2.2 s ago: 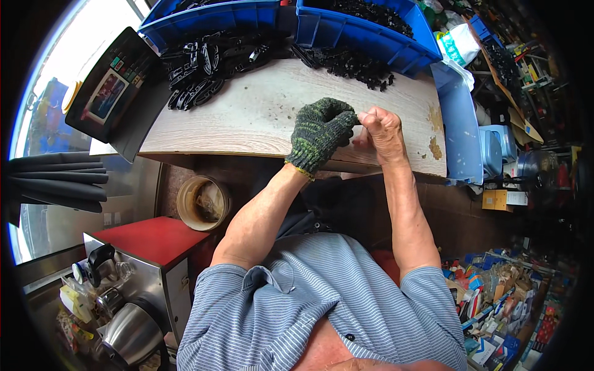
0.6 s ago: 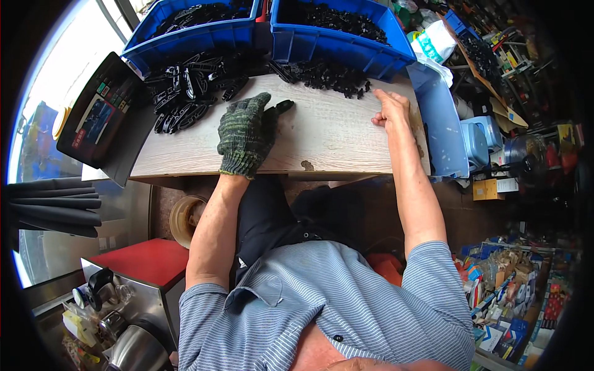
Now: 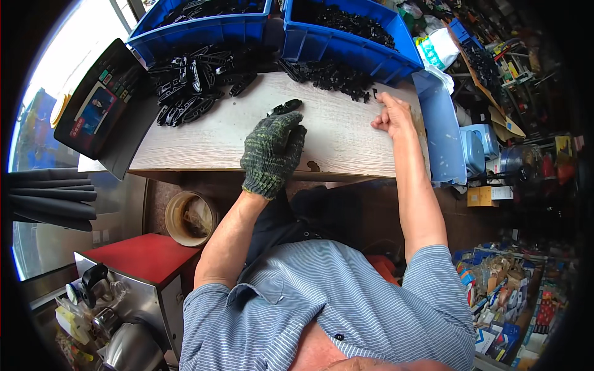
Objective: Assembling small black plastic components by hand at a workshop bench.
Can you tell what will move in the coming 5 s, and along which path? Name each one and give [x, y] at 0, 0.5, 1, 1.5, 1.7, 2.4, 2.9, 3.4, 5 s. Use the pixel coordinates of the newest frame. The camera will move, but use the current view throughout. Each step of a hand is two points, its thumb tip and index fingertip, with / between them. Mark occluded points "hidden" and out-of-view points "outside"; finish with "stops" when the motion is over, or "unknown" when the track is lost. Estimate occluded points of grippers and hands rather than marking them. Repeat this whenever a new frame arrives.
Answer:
black oblong plastic housing: [286, 108] [286, 108] [286, 108] [315, 114] [336, 126] [338, 126] [337, 129] [377, 115] hidden
small black plastic clip: [375, 93] [347, 123] [338, 122] [342, 119] [346, 121] hidden hidden hidden hidden
left hand: [301, 131]/[299, 118] [339, 123]/[340, 110] [331, 118]/[326, 110] [305, 121]/[303, 109] [331, 134]/[331, 122] [339, 122]/[336, 122] [335, 123]/[331, 125] [262, 91]/[259, 75] [343, 121]/[346, 104]
right hand: [377, 94]/[378, 101] [353, 116]/[347, 125] [345, 121]/[344, 122] [352, 118]/[349, 118] [355, 121]/[351, 120] [348, 120]/[347, 119] [343, 120]/[348, 138] [392, 114]/[387, 132] [366, 115]/[362, 124]

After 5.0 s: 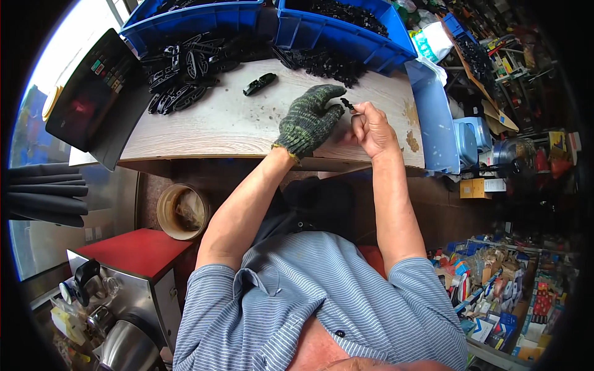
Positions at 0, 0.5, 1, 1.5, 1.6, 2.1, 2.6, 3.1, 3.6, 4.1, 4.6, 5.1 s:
black oblong plastic housing: [260, 83] [260, 83] [286, 94] [313, 107] [331, 113] [335, 116] [333, 112] [337, 114] hidden hidden hidden hidden
black oblong plastic housing: hidden hidden hidden [285, 58] [285, 58] [285, 58] [285, 58] [285, 58] [295, 56] [298, 86] [288, 92] [284, 93]
small black plastic clip: [348, 105] [343, 106] [335, 112] [341, 105] [341, 107] hidden hidden hidden hidden hidden hidden hidden
left hand: [335, 108]/[338, 91] [339, 102]/[339, 103] [299, 93]/[288, 82] [309, 111]/[308, 99] [323, 117]/[323, 106] [337, 111]/[335, 109] [328, 105]/[324, 108] [311, 96]/[312, 82] [285, 73]/[297, 58] [291, 92]/[299, 80] [286, 93]/[289, 83] [277, 98]/[278, 82]
right hand: [358, 102]/[354, 112] [352, 107]/[347, 109] [344, 113]/[342, 111] [351, 107]/[347, 106] [349, 110]/[346, 107] [343, 113]/[343, 110] [337, 107]/[337, 120] [351, 109]/[355, 127] [406, 102]/[401, 109] [354, 86]/[357, 84] [350, 87]/[352, 87] [348, 87]/[351, 84]

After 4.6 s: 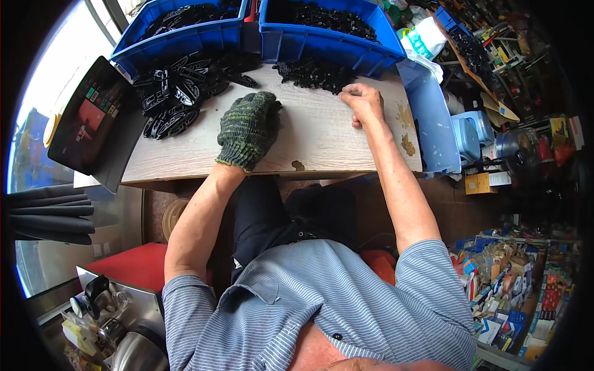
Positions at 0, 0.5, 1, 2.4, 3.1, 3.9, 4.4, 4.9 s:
black oblong plastic housing: [277, 107] [274, 108] [270, 110] hidden [282, 121] [321, 130] [321, 129] [316, 128]
small black plastic clip: hidden hidden [344, 97] [322, 119] [325, 117] hidden hidden hidden
left hand: [276, 108]/[278, 97] [268, 112]/[267, 97] [299, 128]/[296, 115] [291, 112]/[278, 95] [277, 129]/[273, 116] [322, 128]/[320, 121] [318, 119]/[317, 122] [315, 121]/[314, 125]
right hand: [342, 94]/[344, 94] [339, 95]/[343, 91] [347, 99]/[349, 104] [330, 122]/[331, 120] [335, 118]/[333, 118] [330, 127]/[329, 122] [327, 123]/[327, 121] [325, 122]/[325, 121]

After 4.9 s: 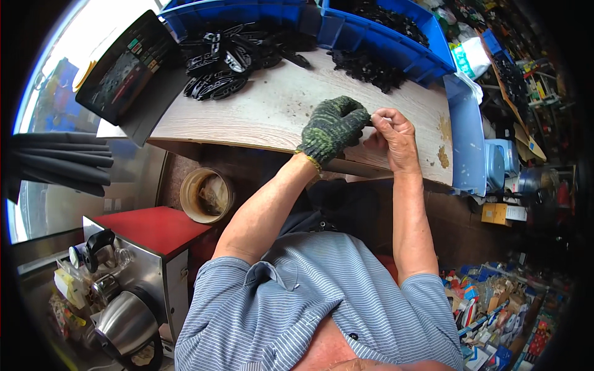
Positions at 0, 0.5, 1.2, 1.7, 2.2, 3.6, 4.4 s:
black oblong plastic housing: [367, 121] [373, 119] [379, 118] [454, 126] hidden hidden hidden
black oblong plastic housing: [296, 58] [296, 58] [296, 58] [321, 75] hidden [317, 82] hidden
small black plastic clip: hidden hidden hidden hidden [386, 90] [379, 112] [377, 116]
left hand: [367, 114]/[364, 118] [370, 114]/[364, 115] [333, 92]/[341, 74] [323, 99]/[329, 89] [314, 86]/[328, 72] [377, 112]/[377, 109] [331, 103]/[333, 89]
right hand: [375, 118]/[374, 117] [381, 112]/[379, 121] [395, 115]/[395, 132] [431, 111]/[428, 119] [387, 85]/[391, 94] [385, 114]/[384, 115] [388, 115]/[385, 116]

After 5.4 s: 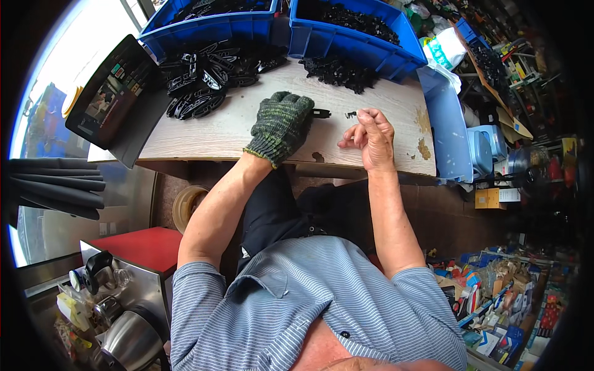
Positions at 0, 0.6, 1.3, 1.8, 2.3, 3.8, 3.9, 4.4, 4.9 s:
black oblong plastic housing: [315, 113] [349, 119] [350, 119] [348, 119] [349, 119] [345, 116] [347, 120] [346, 124] [372, 112]
left hand: [308, 119]/[309, 107] [350, 126]/[349, 117] [349, 111]/[348, 121] [348, 115]/[348, 121] [348, 125]/[348, 115] [343, 112]/[339, 114] [344, 113]/[341, 116] [343, 118]/[342, 119] [341, 116]/[336, 105]
right hand: [361, 113]/[358, 114] [363, 117]/[361, 114] [358, 113]/[357, 114] [356, 113]/[354, 113] [362, 115]/[360, 113] [353, 110]/[354, 122] [353, 114]/[356, 127] [355, 119]/[361, 132] [388, 112]/[383, 125]

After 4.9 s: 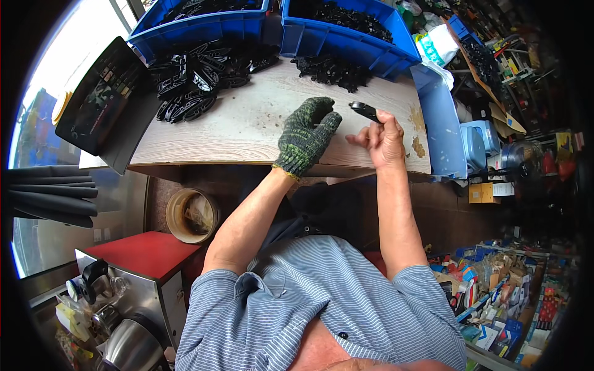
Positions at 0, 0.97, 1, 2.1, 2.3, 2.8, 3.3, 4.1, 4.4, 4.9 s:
black oblong plastic housing: hidden hidden hidden hidden hidden hidden [294, 80] [342, 116] stops
left hand: [335, 116]/[330, 105] [317, 86]/[312, 84] [317, 87]/[314, 85] [335, 97]/[336, 99] [337, 99]/[338, 101] [303, 83]/[296, 67] [286, 86]/[296, 79] [341, 119]/[340, 110] [340, 116]/[339, 114] [340, 108]/[335, 112]
right hand: [383, 110]/[378, 124] [367, 103]/[368, 109] [362, 101]/[364, 108] [354, 98]/[348, 102] [344, 103]/[343, 103] [353, 103]/[352, 102] [356, 106]/[355, 106] [355, 113]/[354, 111] [352, 113]/[351, 111] [351, 107]/[351, 116]

